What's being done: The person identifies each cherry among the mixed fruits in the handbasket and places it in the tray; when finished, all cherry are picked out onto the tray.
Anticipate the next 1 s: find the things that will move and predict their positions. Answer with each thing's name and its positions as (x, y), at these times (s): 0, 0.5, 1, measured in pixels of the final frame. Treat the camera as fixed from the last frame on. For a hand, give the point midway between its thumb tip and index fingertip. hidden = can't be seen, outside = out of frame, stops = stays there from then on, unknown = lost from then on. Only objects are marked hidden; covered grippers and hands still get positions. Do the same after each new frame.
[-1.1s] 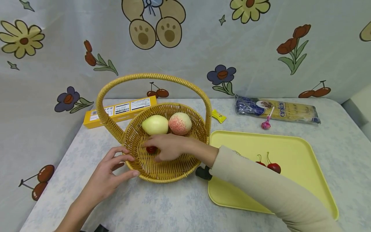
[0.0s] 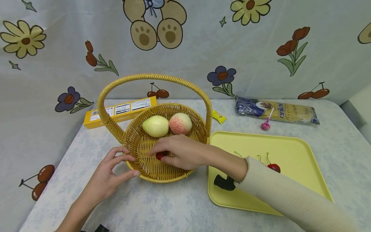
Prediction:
dark red cherry: (162, 155) (185, 159) (225, 160)
right hand: (157, 159) (182, 165) (223, 164)

